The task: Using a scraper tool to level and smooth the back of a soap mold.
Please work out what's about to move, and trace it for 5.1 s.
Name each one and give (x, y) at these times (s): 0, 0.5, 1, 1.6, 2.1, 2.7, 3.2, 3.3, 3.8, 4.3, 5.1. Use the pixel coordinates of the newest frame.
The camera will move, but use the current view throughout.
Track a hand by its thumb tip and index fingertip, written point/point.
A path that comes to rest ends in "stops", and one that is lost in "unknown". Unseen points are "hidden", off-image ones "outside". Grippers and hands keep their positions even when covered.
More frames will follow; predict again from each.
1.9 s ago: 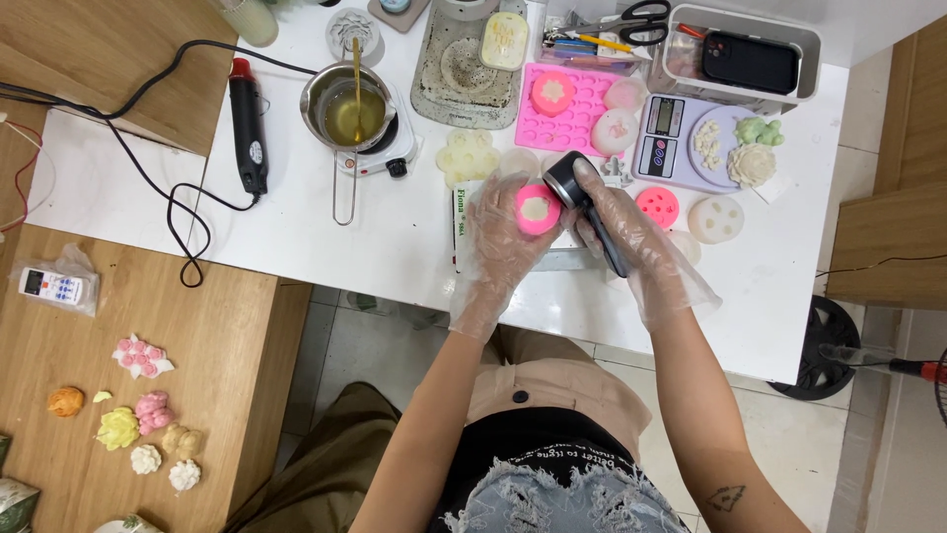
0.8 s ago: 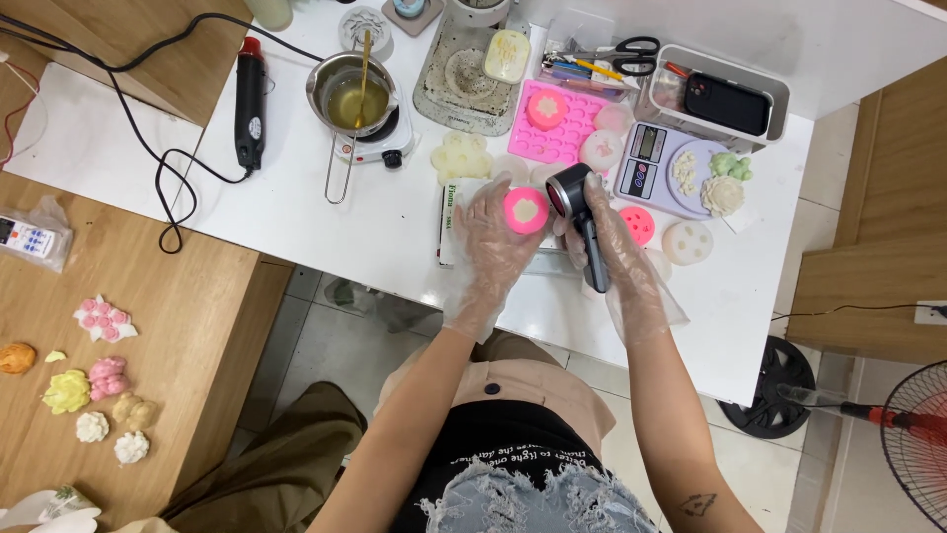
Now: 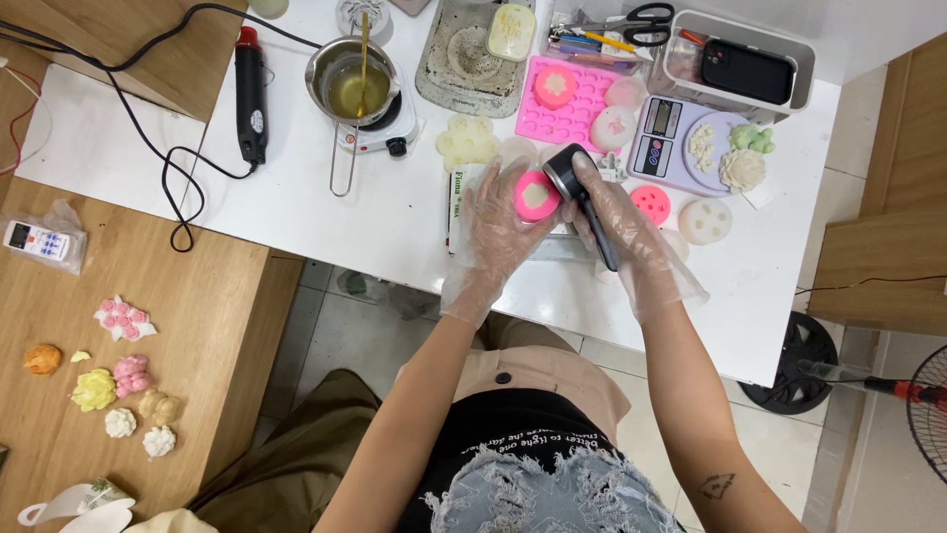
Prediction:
right hand: (581, 155)/(568, 216) (581, 154)/(571, 214) (607, 147)/(579, 212) (587, 150)/(568, 208) (582, 145)/(569, 208) (581, 143)/(569, 206) (592, 151)/(568, 208) (588, 151)/(569, 215) stops

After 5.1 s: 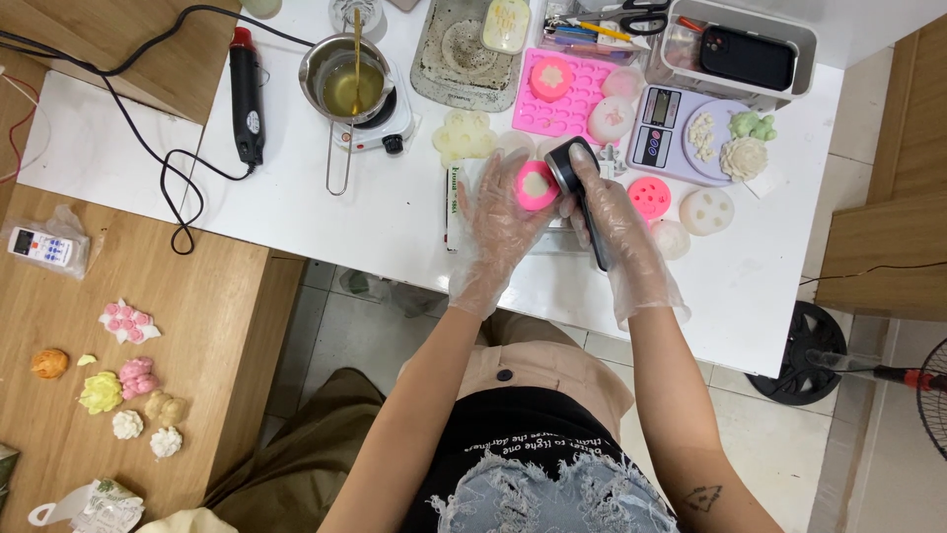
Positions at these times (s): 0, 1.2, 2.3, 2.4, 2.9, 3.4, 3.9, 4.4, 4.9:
black and silver handheld tool with round head: (583, 200) (583, 199) (591, 198) (592, 198) (582, 193) (583, 189) (610, 206) (586, 198) (583, 197)
right hand: (580, 148)/(567, 209) (579, 147)/(566, 210) (592, 144)/(576, 209) (591, 144)/(574, 208) (575, 143)/(565, 209) (575, 140)/(571, 200) (631, 148)/(587, 200) (593, 143)/(570, 207) (575, 151)/(566, 208)

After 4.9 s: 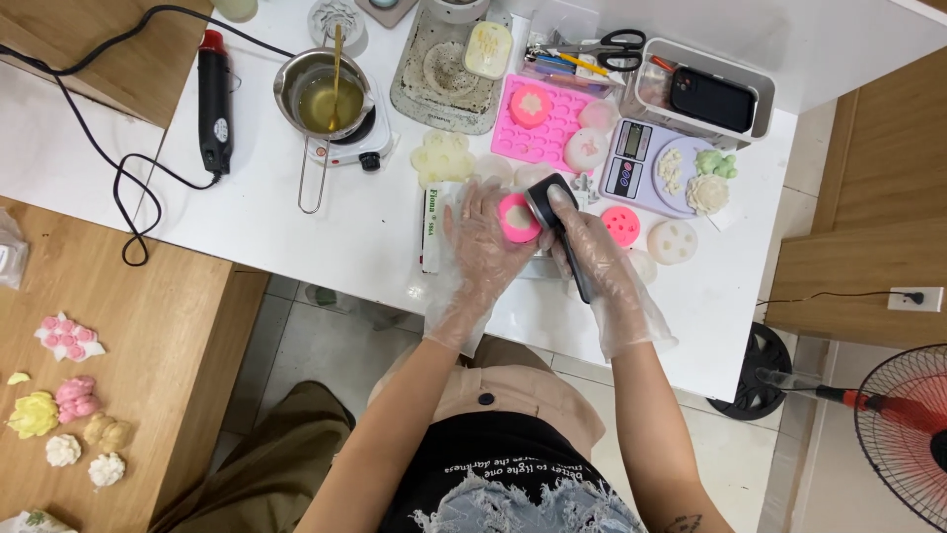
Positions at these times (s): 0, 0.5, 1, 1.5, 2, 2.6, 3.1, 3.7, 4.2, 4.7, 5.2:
left hand: (541, 235)/(505, 192) (540, 234)/(504, 192) (537, 236)/(505, 190) (535, 246)/(526, 193) (546, 243)/(526, 189) (545, 232)/(519, 179) (547, 232)/(521, 188) stops
right hand: (558, 191)/(547, 244) (563, 187)/(547, 243) (564, 181)/(552, 242) (579, 191)/(560, 244) (564, 197)/(551, 240) stops

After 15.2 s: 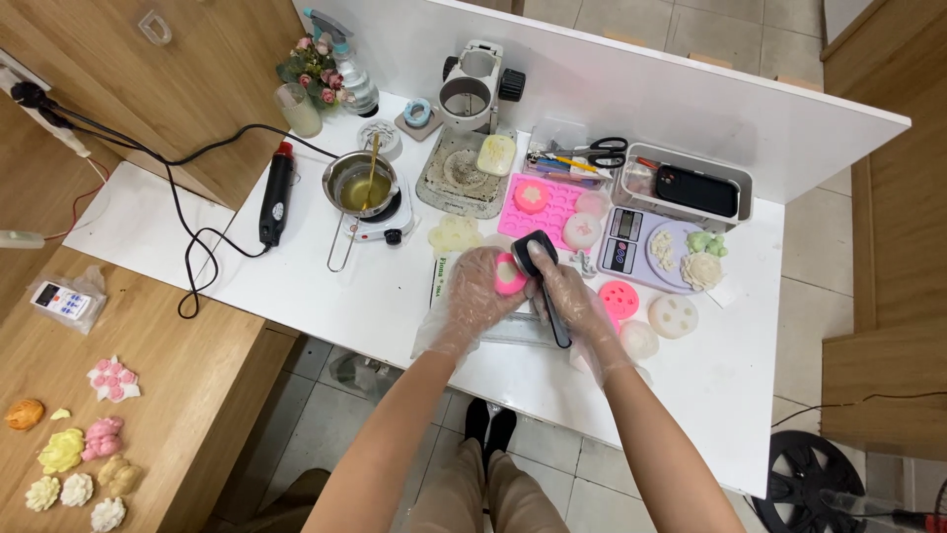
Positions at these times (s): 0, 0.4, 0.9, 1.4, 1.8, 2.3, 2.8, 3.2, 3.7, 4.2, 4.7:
left hand: (534, 286)/(502, 256) (533, 289)/(508, 261) (530, 288)/(499, 257) (520, 296)/(496, 259) (515, 301)/(491, 260) (515, 298)/(490, 258) (512, 303)/(488, 259) (513, 302)/(490, 260) (516, 297)/(494, 260) (518, 288)/(497, 264) (529, 287)/(502, 259)
right hand: (535, 247)/(533, 298) (546, 250)/(535, 294) (556, 261)/(543, 301) (543, 268)/(536, 307) (536, 269)/(533, 306) (533, 269)/(534, 307) (529, 272)/(529, 306) (527, 271)/(527, 305) (533, 267)/(531, 303) (539, 265)/(530, 304) (550, 257)/(537, 299)

